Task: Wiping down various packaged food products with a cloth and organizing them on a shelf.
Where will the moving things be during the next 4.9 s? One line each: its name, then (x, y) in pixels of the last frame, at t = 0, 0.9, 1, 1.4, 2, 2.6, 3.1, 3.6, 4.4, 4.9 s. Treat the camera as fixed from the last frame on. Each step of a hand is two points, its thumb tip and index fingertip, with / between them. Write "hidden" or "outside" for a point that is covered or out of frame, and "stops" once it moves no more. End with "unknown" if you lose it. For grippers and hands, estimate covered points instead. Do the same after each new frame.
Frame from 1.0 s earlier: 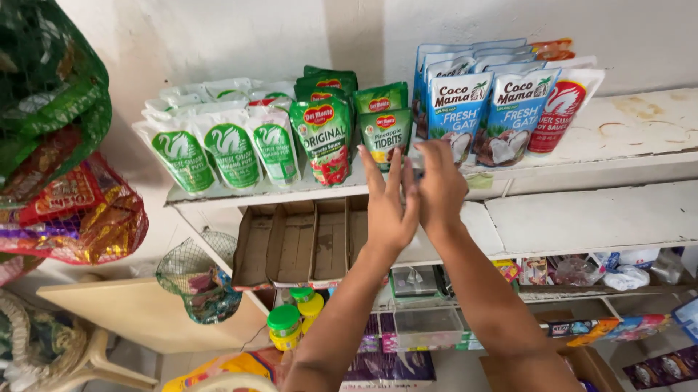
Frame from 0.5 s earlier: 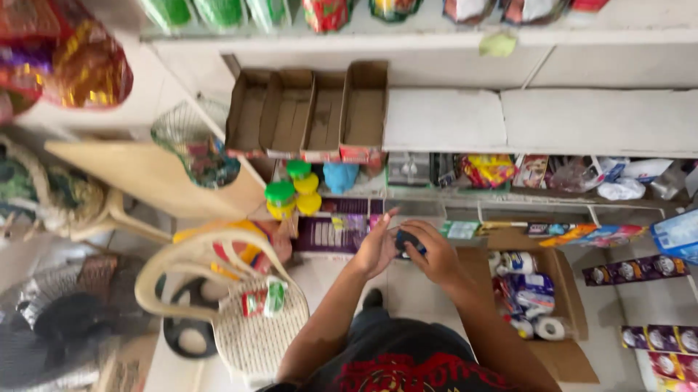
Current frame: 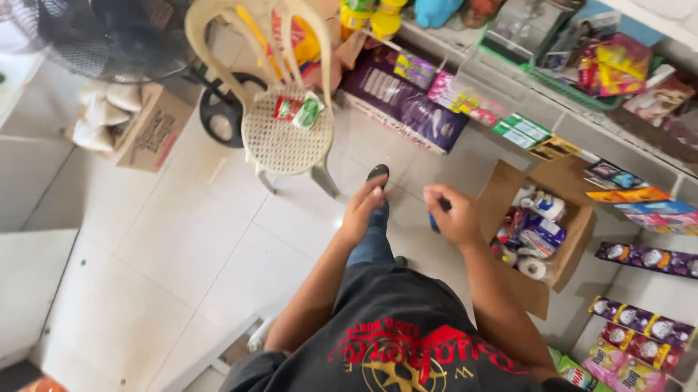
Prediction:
green and white Silver Swan vinegar pouch: (309, 110) (309, 110) (311, 114) (304, 120) (401, 283) outside outside outside outside outside
dark blue wiping cloth: (438, 212) (319, 153) (320, 168) (356, 234) (415, 306) outside outside outside outside outside
left hand: (377, 191)/(384, 177) (312, 145)/(298, 135) (316, 136)/(298, 122) (306, 133)/(296, 135) (376, 297)/(394, 277) outside (403, 383)/(446, 391) (397, 390)/(438, 388) (406, 376)/(449, 368) (410, 383)/(454, 371)
right hand: (423, 196)/(423, 194) (312, 152)/(315, 147) (311, 158)/(314, 153) (349, 234)/(350, 228) (417, 292)/(417, 293) outside outside outside outside outside

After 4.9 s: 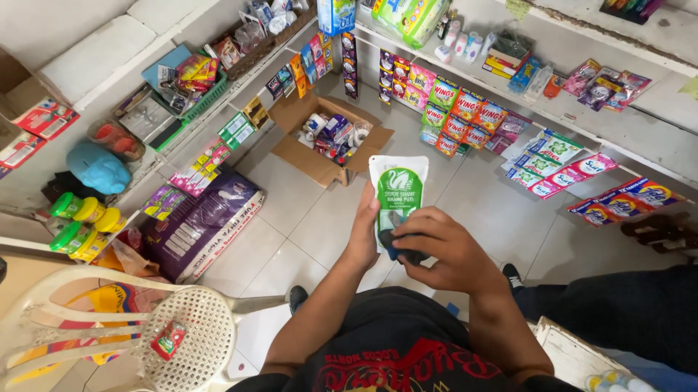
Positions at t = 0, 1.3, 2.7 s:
left hand: (380, 201)/(382, 169) (387, 210)/(394, 182) (379, 208)/(393, 183)
right hand: (396, 249)/(392, 244) (397, 244)/(396, 237) (391, 244)/(385, 222)

